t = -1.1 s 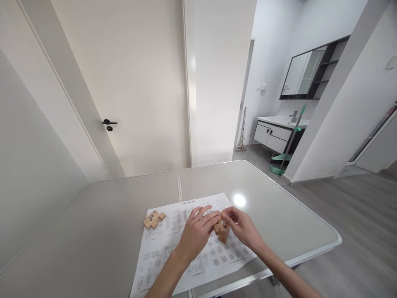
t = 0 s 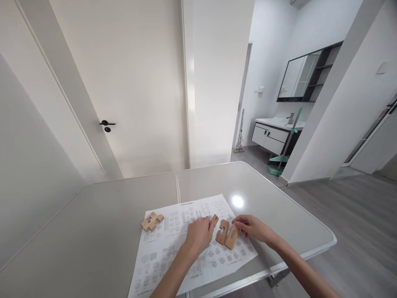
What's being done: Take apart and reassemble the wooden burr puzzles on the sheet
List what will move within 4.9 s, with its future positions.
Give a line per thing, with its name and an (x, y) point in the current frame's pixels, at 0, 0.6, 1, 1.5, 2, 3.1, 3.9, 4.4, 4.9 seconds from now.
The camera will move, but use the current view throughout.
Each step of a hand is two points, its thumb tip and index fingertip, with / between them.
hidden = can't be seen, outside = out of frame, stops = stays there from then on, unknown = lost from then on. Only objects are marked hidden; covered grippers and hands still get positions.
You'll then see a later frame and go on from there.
dark wooden slat with closed slot: (232, 236) (228, 234) (217, 231) (177, 239) (158, 248) stops
dark wooden slat with side notch: (222, 232) (223, 230) (214, 226) (174, 233) (157, 239) stops
dark wooden slat marked 3: (213, 222) (215, 223) (210, 220) (171, 226) (158, 231) stops
light notched wooden block: (145, 224) (145, 224) (145, 224) (145, 224) (145, 224) hidden (157, 221) (151, 226) (151, 226)
left hand: (214, 221)/(211, 232) (214, 221)/(212, 224) (215, 238)/(212, 221) (178, 242)/(176, 224) (154, 252)/(154, 233) (162, 217)/(161, 207) (154, 208)/(152, 203) (138, 225)/(140, 225) (140, 229)/(141, 228)
right hand: (234, 223)/(233, 227) (227, 222)/(228, 225) (221, 221)/(220, 225) (226, 226)/(224, 229) (226, 228)/(224, 233) (228, 239)/(226, 243) (229, 240)/(227, 243) stops

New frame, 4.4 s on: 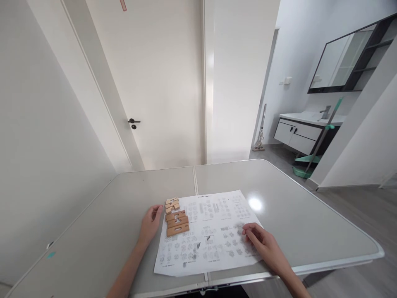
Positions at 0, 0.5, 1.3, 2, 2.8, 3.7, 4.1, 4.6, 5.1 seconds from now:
dark wooden slat with closed slot: (178, 229) (178, 229) (178, 229) (179, 229) (179, 231) (190, 250) (197, 249) (210, 242) (219, 225)
dark wooden slat with side notch: (177, 222) (177, 222) (179, 221) (179, 222) (178, 223) (189, 238) stops
dark wooden slat marked 3: (176, 215) (176, 215) (177, 215) (177, 215) (176, 216) (187, 227) (187, 226) (185, 222) (213, 238)
left hand: (161, 207)/(162, 208) (162, 210)/(163, 210) (172, 229)/(172, 225) (175, 233)/(175, 225) (169, 228)/(170, 220) (183, 232)/(181, 229) (182, 236)/(177, 238) (185, 223)/(178, 233) (207, 242)/(208, 254)
right hand: (247, 229)/(244, 232) (248, 230)/(245, 232) (250, 231)/(248, 233) (249, 232)/(246, 233) (248, 233)/(246, 234) (204, 257)/(193, 250) (205, 253)/(204, 251) (217, 245)/(221, 250) (226, 239)/(216, 229)

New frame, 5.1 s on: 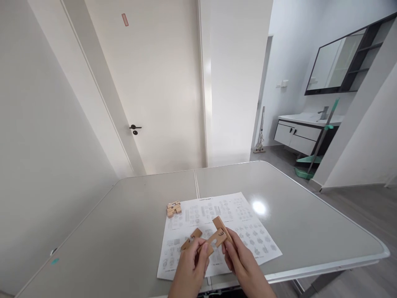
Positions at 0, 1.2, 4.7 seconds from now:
dark wooden slat with closed slot: (221, 227) (222, 247) (220, 244)
dark wooden slat with side notch: (191, 239) (191, 239) (202, 252)
dark wooden slat marked 3: (215, 240) (225, 241) (200, 242)
left hand: (209, 243)/(211, 255) (219, 250)/(225, 260) (214, 259)/(216, 259)
right hand: (227, 240)/(218, 231) (232, 263)/(222, 247) (230, 250)/(216, 235)

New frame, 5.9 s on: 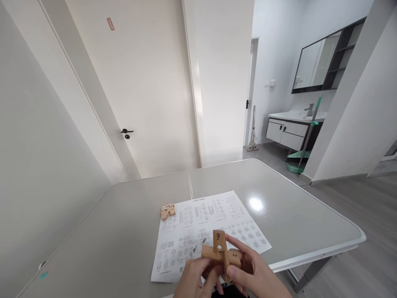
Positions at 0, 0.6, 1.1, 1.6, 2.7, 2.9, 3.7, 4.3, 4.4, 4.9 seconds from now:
dark wooden slat with closed slot: (226, 260) (228, 259) (227, 261) (221, 253) (222, 249) (226, 253) (221, 244) (234, 203) (235, 203) (240, 201)
dark wooden slat with side notch: (218, 256) (224, 258) (226, 258) (219, 253) (217, 248) (218, 251) (218, 242) (234, 204) (235, 203) (241, 201)
dark wooden slat marked 3: (219, 244) (226, 244) (226, 246) (220, 241) (221, 238) (225, 242) (224, 246) (233, 200) (234, 199) (240, 200)
left hand: (223, 262)/(232, 278) (225, 265)/(221, 242) (226, 264)/(217, 232) (223, 263)/(207, 226) (219, 259)/(214, 272) (222, 266)/(216, 279) (213, 260)/(209, 257) (180, 254)/(179, 257) stops
right hand: (227, 267)/(219, 235) (228, 272)/(218, 238) (225, 270)/(215, 239) (222, 262)/(216, 226) (226, 244)/(221, 228) (231, 250)/(225, 230) (227, 242)/(225, 229) (228, 205)/(236, 195) (229, 203)/(237, 194) (247, 226)/(251, 216)

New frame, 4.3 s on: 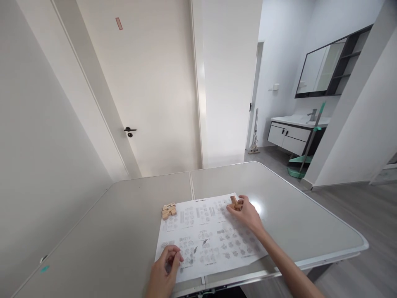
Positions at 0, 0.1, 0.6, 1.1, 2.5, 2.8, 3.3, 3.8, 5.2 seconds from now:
dark wooden slat with side notch: (236, 206) (237, 205) (244, 202) stops
light notched wooden block: (169, 207) (169, 207) (169, 207) (172, 205) (214, 238) (205, 235) (206, 228) (214, 231) (213, 221)
light notched wooden block: (169, 211) (169, 211) (169, 211) (173, 209) (222, 244) stops
light notched wooden block: (169, 214) (169, 214) (169, 214) (173, 213) (225, 244) (229, 239) (222, 225) (207, 236) (218, 227)
left hand: (182, 253)/(181, 257) (182, 254)/(181, 257) (183, 254)/(182, 258) (176, 214)/(169, 204) (219, 262)/(216, 227) (210, 246)/(204, 225) (209, 238)/(200, 218) (216, 241)/(209, 218) (216, 232)/(218, 230)
right hand: (230, 206)/(239, 197) (231, 205)/(239, 196) (249, 228)/(253, 219) (247, 243)/(246, 245) (229, 257)/(224, 231) (227, 249)/(227, 229) (217, 237)/(220, 215) (204, 254)/(203, 224) (225, 225)/(218, 223)

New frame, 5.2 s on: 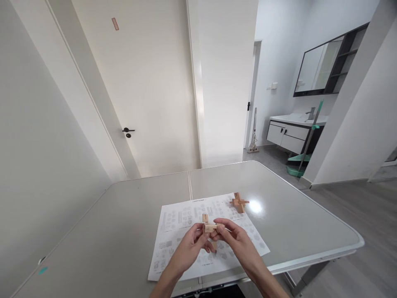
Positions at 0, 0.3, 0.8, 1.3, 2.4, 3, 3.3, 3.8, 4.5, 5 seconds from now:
light notched wooden block: (206, 221) (211, 219) (212, 216) (215, 216) (217, 217) (219, 223) (221, 224) (221, 225) (201, 225) (198, 238)
light notched wooden block: (211, 228) (210, 224) (210, 221) (210, 222) (209, 222) (208, 227) (209, 228) (209, 230) (194, 230) (190, 234)
left hand: (210, 231)/(213, 230) (215, 230)/(218, 230) (213, 227)/(218, 231) (215, 225)/(220, 231) (209, 223)/(210, 238) (213, 231)/(215, 238) (215, 234)/(215, 244) (215, 234)/(215, 244) (193, 228)/(197, 234) (190, 229)/(194, 239)
right hand: (220, 225)/(214, 223) (219, 224)/(216, 223) (220, 226)/(218, 227) (219, 227)/(218, 232) (217, 230)/(215, 232) (222, 239)/(218, 245) (223, 242)/(219, 248) (221, 243)/(217, 249) (217, 237)/(213, 229) (214, 249)/(212, 232)

